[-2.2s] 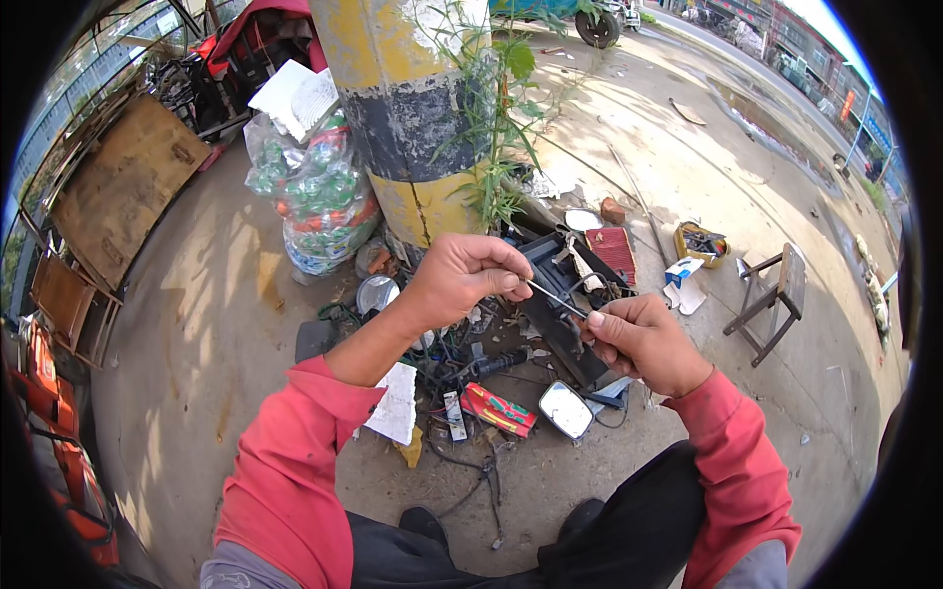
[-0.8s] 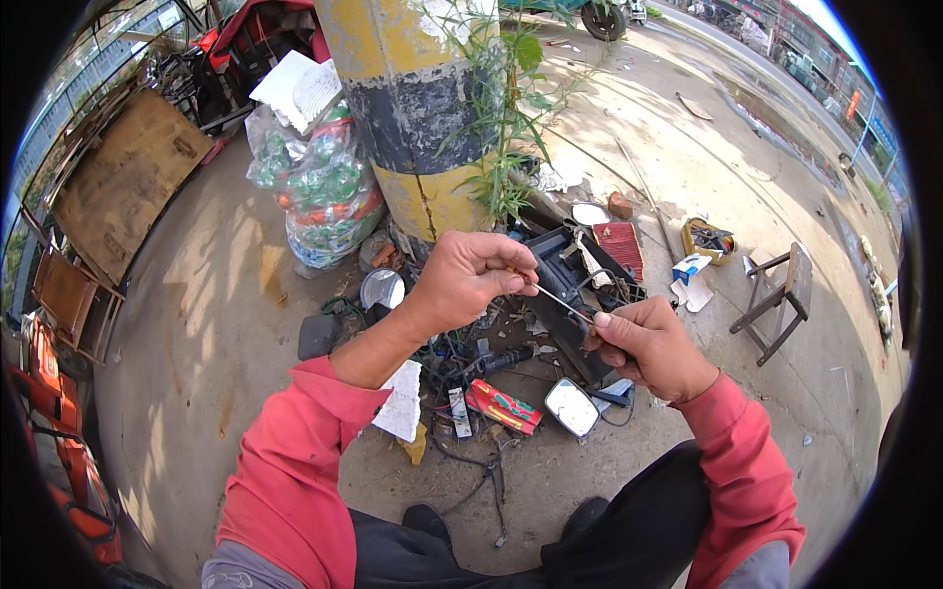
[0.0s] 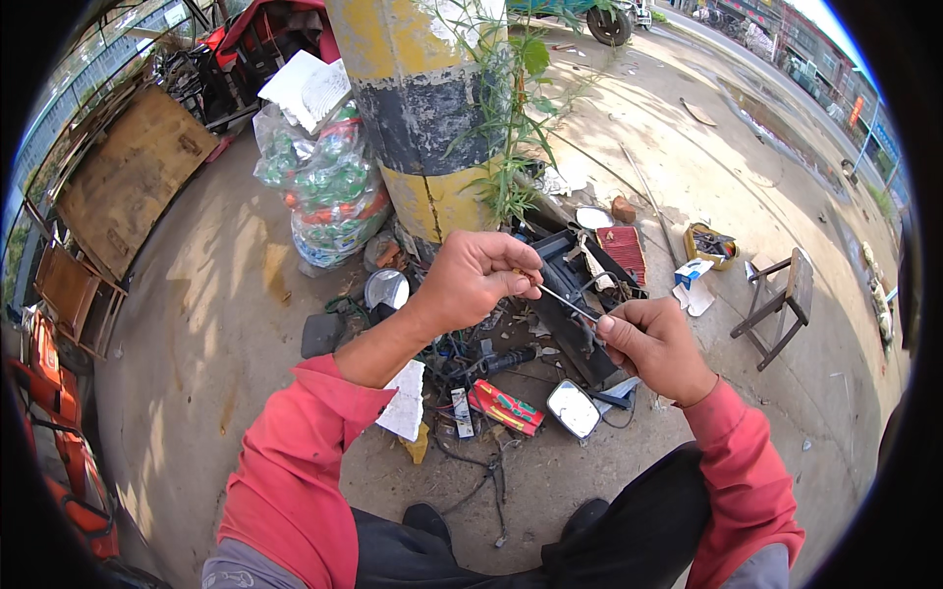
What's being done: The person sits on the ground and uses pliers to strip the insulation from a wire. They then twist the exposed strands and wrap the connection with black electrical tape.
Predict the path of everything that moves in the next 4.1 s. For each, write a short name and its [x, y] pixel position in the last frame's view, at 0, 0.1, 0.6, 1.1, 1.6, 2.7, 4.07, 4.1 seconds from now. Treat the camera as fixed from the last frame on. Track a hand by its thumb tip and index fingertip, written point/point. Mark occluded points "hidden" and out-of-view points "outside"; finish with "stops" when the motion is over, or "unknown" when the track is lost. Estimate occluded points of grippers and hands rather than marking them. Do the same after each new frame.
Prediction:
right hand: [603, 324]/[605, 345] [609, 317]/[608, 348] [602, 330]/[612, 320] [605, 326]/[601, 342] [599, 332]/[606, 354] [603, 322]/[603, 347] stops

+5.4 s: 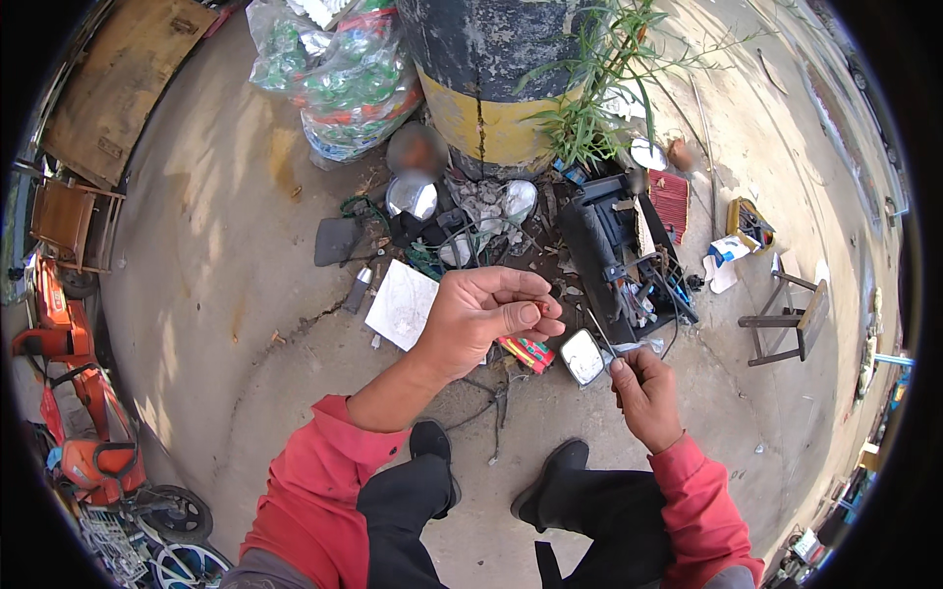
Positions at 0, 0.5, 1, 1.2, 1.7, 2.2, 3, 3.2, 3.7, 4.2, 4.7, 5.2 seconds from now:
orange and black handled screwdriver: [616, 358] outside hidden hidden hidden hidden hidden hidden hidden hidden hidden hidden
right hand: [615, 363]/[615, 372] outside unknown

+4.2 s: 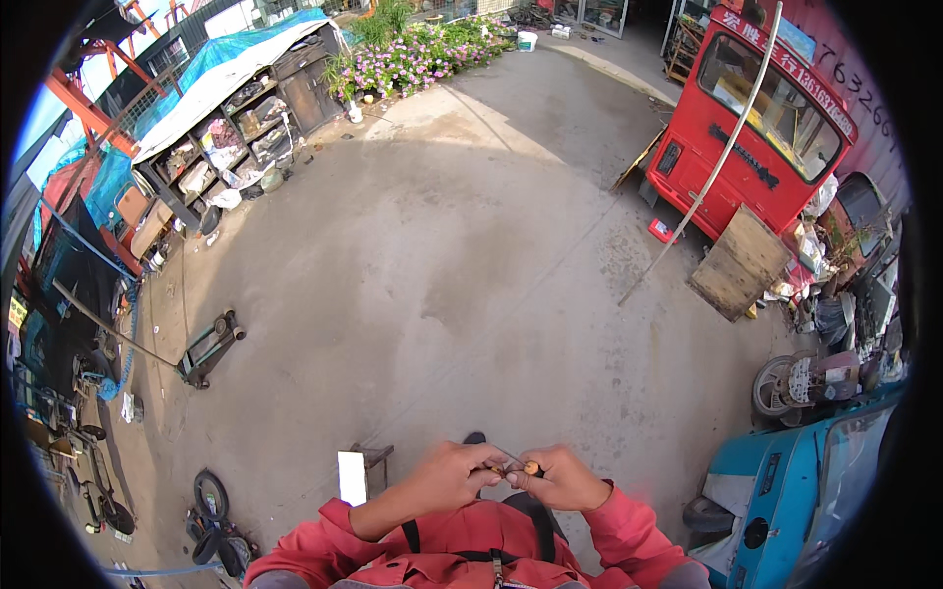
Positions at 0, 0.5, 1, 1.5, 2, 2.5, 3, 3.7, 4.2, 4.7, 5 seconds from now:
orange and black handled screwdriver: [529, 467] [557, 266] [585, 110] [597, 58] [599, 34] [598, 20] [600, 15] [607, 8] [608, 6] stops
small red and brass connector: [504, 470] [542, 269] [573, 108] [578, 55] [589, 34] [591, 20] [594, 15] [601, 8] [604, 5] stops
left hand: [499, 478]/[504, 461] [538, 268]/[543, 264] [571, 107]/[575, 104] [578, 54]/[579, 56] [588, 32]/[588, 35] [591, 19]/[591, 22] [593, 13]/[594, 16] [600, 6]/[602, 10] [602, 4]/[605, 7] stops
right hand: [512, 477]/[515, 477] [551, 268]/[550, 274] [580, 110]/[582, 117] [590, 57]/[590, 61] [593, 36]/[592, 31] [593, 22]/[592, 16] [597, 17]/[596, 13] [604, 9]/[603, 7] [605, 6]/[606, 5] stops

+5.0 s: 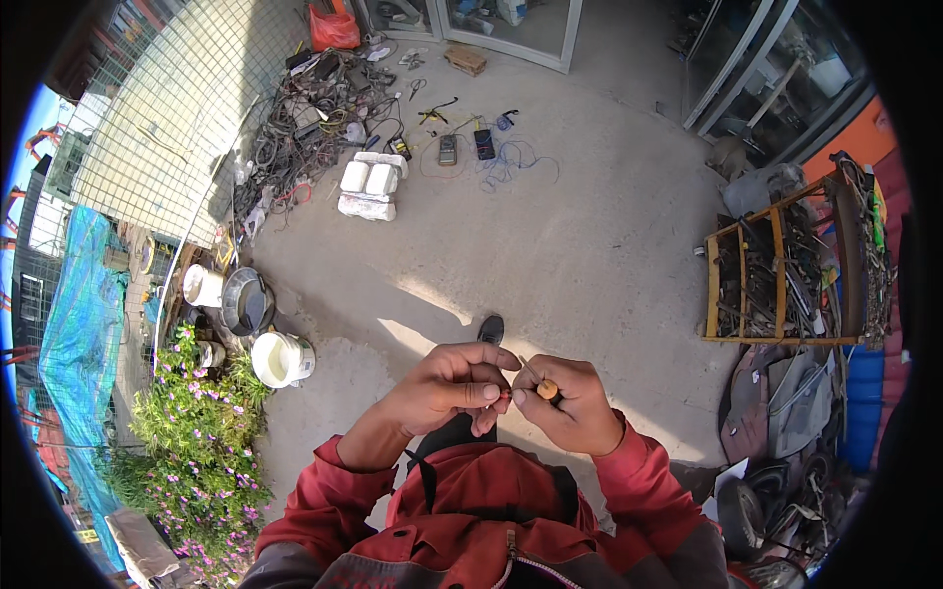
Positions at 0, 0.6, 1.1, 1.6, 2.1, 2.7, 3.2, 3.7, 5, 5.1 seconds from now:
orange and black handled screwdriver: [545, 387] [598, 85] [610, 10] [610, 7] outside outside outside [389, 45] [399, 84] [399, 84]
small red and brass connector: [505, 395] [567, 78] [588, 7] outside outside outside outside [437, 40] [466, 122] [470, 122]
left hand: [498, 388]/[519, 366] [561, 72]/[567, 72] [583, 4]/[580, 3] outside outside outside outside/[436, 0] [437, 38]/[439, 44] [466, 121]/[466, 126] [470, 121]/[470, 127]
right hand: [523, 388]/[528, 389] [578, 82]/[591, 86] [600, 6]/[606, 10] [599, 7]/[606, 12] outside outside outside [394, 47]/[391, 46] [414, 89]/[410, 89] [415, 90]/[411, 90]

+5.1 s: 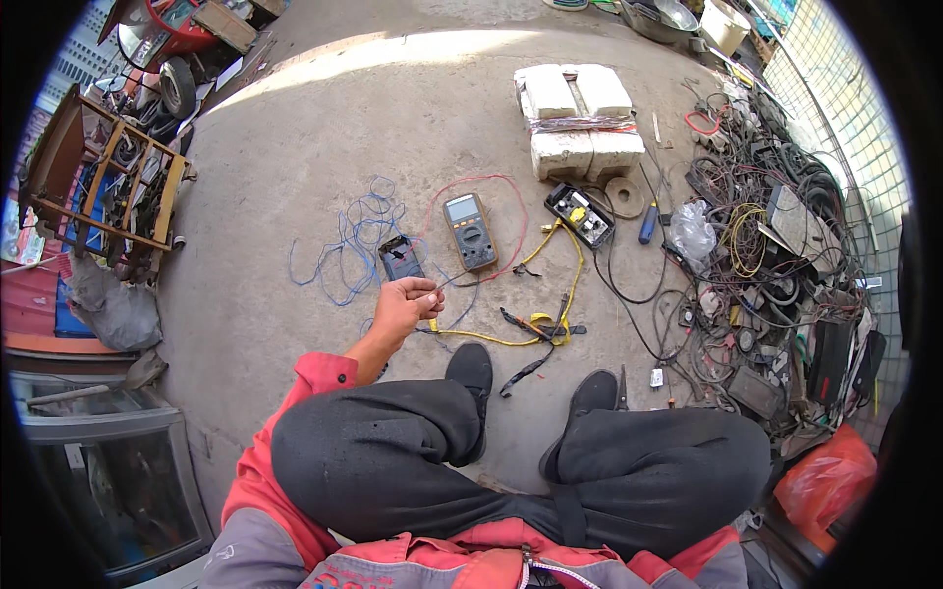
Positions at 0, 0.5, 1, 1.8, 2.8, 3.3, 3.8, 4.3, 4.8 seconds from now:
small red and brass connector: [439, 296] [464, 317] hidden hidden hidden hidden hidden hidden hidden
large metal scissors: [622, 395] [622, 395] [639, 371] [623, 378] [621, 367] [620, 303] [564, 309] [571, 291] [584, 300]
thin red test lead wire: [498, 177] [498, 177] [498, 177] [498, 175] [506, 174] [477, 169] [498, 192] [504, 195] [521, 193]
short blue wire piece with black tape: [473, 299] [473, 299] [473, 299] hidden hidden [537, 263] [585, 267] [598, 252] [613, 248]
left hand: [435, 294]/[436, 286] [462, 317]/[466, 313] [499, 327]/[499, 321] [477, 296]/[474, 293] [487, 282]/[482, 279] [497, 242]/[497, 241] [538, 260]/[543, 258] [551, 267]/[557, 266] [565, 269]/[560, 255]
right hand: [635, 427]/[644, 427] [634, 436]/[643, 435] [633, 391]/[642, 389] [620, 398]/[626, 395] [617, 389]/[622, 387] [605, 346]/[613, 348] [556, 341]/[558, 331] [568, 302]/[566, 325] [571, 306]/[587, 323]

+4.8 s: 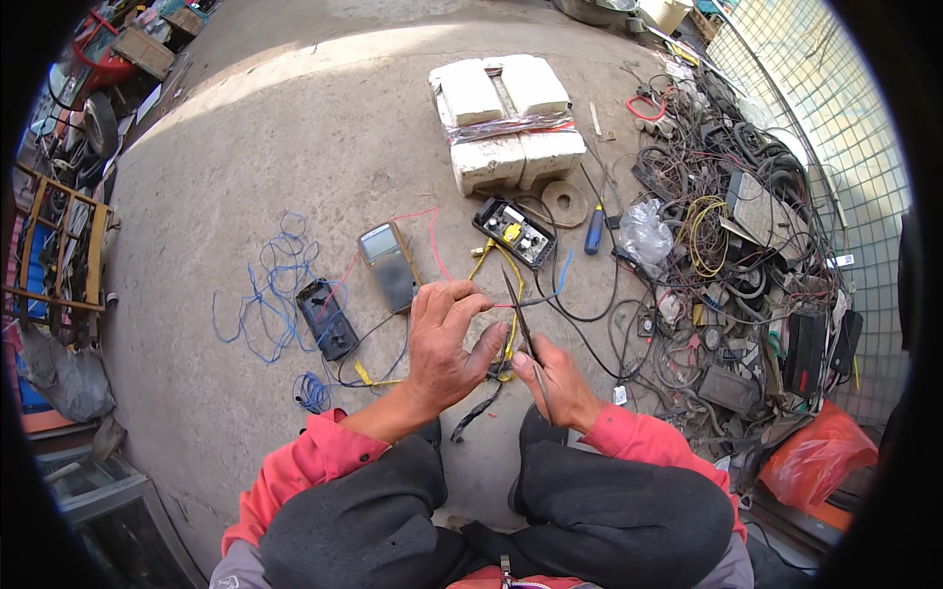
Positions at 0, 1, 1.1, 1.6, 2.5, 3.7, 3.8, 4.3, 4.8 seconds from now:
large metal scissors: [528, 340] [545, 342] [554, 335] [545, 344] [545, 343] [542, 353] [545, 353] [595, 340] [550, 353]
thin red test lead wire: [433, 236] [452, 250] [451, 249] [454, 249] [443, 257] [436, 258] [442, 258] [448, 262] [455, 264]
short blue wire piece with black tape: [557, 289] [498, 282] stops
left hand: [500, 320]/[491, 305] [525, 320]/[528, 310] [524, 319]/[527, 310] [520, 312]/[522, 314] [543, 343]/[517, 337] [548, 339]/[505, 348] [551, 338]/[506, 349] [545, 341]/[510, 350] [533, 333]/[532, 336]
right hand: [512, 357]/[533, 367] [538, 366]/[541, 371] [542, 363]/[545, 369] [538, 370]/[556, 360] [535, 370]/[556, 363] [530, 370]/[543, 371] [532, 369]/[543, 371] [577, 360]/[571, 350] [546, 383]/[551, 366]

